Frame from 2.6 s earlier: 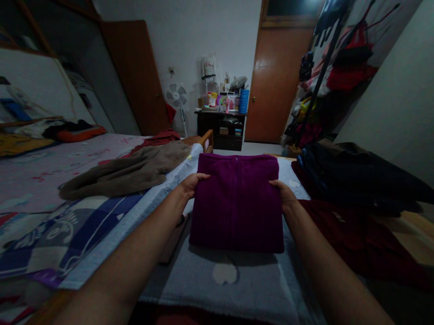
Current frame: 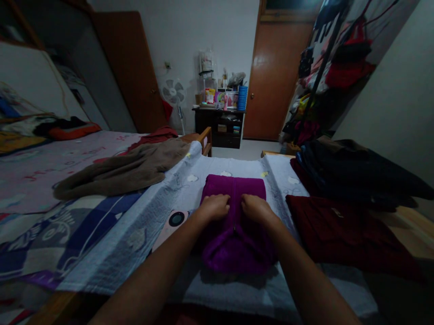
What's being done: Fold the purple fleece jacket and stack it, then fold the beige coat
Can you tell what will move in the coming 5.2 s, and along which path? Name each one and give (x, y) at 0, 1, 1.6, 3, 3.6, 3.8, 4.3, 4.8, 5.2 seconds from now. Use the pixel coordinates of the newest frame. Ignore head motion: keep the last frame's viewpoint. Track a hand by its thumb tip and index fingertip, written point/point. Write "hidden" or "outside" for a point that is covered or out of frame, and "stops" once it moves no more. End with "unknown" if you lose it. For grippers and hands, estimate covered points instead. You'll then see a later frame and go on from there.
left hand: (229, 207)/(231, 198) (235, 196)/(229, 184) (234, 196)/(229, 184) (210, 198)/(212, 188) (226, 184)/(234, 179) (229, 189)/(234, 185) (220, 211)/(225, 204) (217, 237)/(222, 221) (223, 251)/(226, 262)
right hand: (242, 202)/(240, 201) (238, 193)/(241, 184) (238, 193)/(242, 184) (262, 206)/(257, 205) (243, 252)/(234, 255) (244, 252)/(232, 263) (252, 216)/(249, 216) (235, 217)/(235, 203) (241, 189)/(242, 187)

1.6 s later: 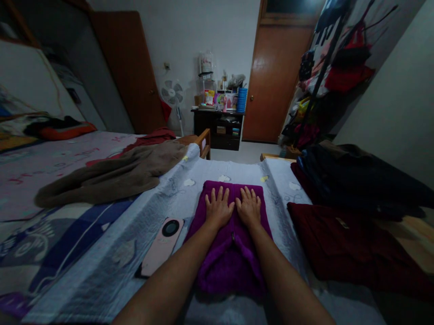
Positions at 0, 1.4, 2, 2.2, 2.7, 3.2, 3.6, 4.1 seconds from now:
left hand: (233, 204)/(228, 190) (207, 207)/(209, 195) (224, 190)/(233, 186) (227, 196)/(233, 192) (218, 223)/(223, 215) (214, 251)/(220, 232) (220, 270)/(223, 282) (227, 256)/(229, 258)
right hand: (238, 200)/(242, 190) (263, 216)/(258, 215) (242, 270)/(232, 272) (244, 269)/(230, 281) (253, 230)/(249, 229) (234, 228)/(234, 211) (241, 196)/(242, 194) (238, 194)/(242, 193)

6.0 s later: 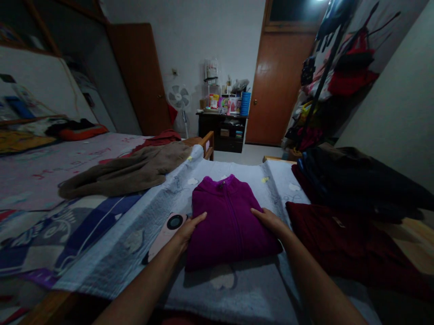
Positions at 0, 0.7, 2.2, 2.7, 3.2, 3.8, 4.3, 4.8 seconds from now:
purple fleece jacket: (229, 220) (247, 196) (372, 161) (370, 162) (376, 159) (369, 162) stops
left hand: (209, 214)/(209, 214) (226, 185)/(223, 179) (343, 150)/(337, 154) unknown
right hand: (251, 209)/(252, 213) (274, 189)/(272, 182) unknown

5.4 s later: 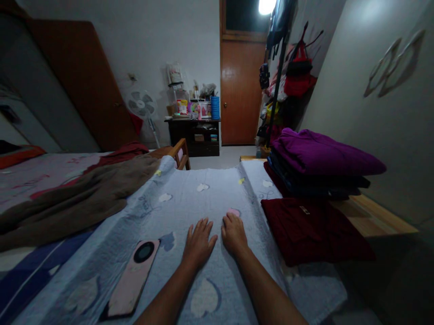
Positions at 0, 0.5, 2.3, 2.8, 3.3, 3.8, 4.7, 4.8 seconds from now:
beige coat: (80, 196) (80, 196) (76, 199) (75, 197) (85, 196) (91, 199) (96, 192) (87, 191)
left hand: (214, 237)/(212, 223) (213, 236)/(212, 224) (86, 216)/(81, 218) (92, 199)/(94, 194) (141, 202)/(145, 201) (87, 228)/(89, 211) (93, 193)/(103, 182) (124, 181)/(136, 174)

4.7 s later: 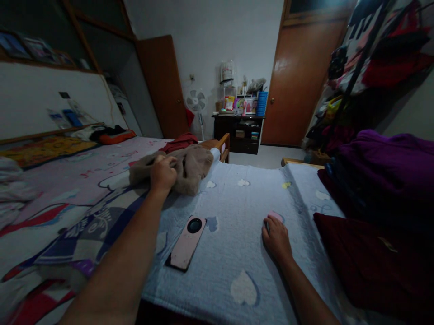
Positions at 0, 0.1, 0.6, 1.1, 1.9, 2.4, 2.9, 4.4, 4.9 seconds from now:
beige coat: (176, 169) (176, 166) (185, 182) (191, 189) (222, 197) (235, 210) (231, 223) (237, 219) (236, 220)
left hand: (171, 169)/(176, 161) (192, 164)/(199, 159) (269, 212)/(270, 210) (224, 215)/(231, 206) (196, 202)/(180, 184) (256, 256)/(248, 227) (228, 192)/(229, 181) (248, 228)/(255, 217) (200, 177)/(182, 162)

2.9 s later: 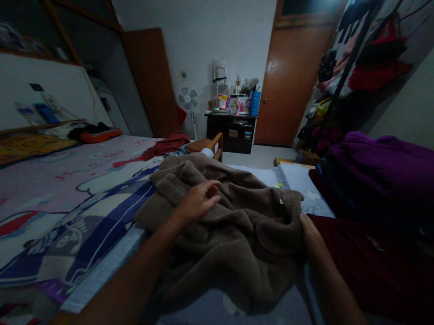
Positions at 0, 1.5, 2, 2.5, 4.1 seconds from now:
beige coat: (224, 227) (230, 223) (229, 225) (234, 228) (242, 213)
left hand: (220, 196)/(221, 184) (241, 236)/(248, 222) (190, 179)/(171, 164) (211, 205)/(220, 181) unknown
right hand: (298, 216)/(292, 210) (277, 192)/(288, 180) (277, 219)/(302, 209) unknown

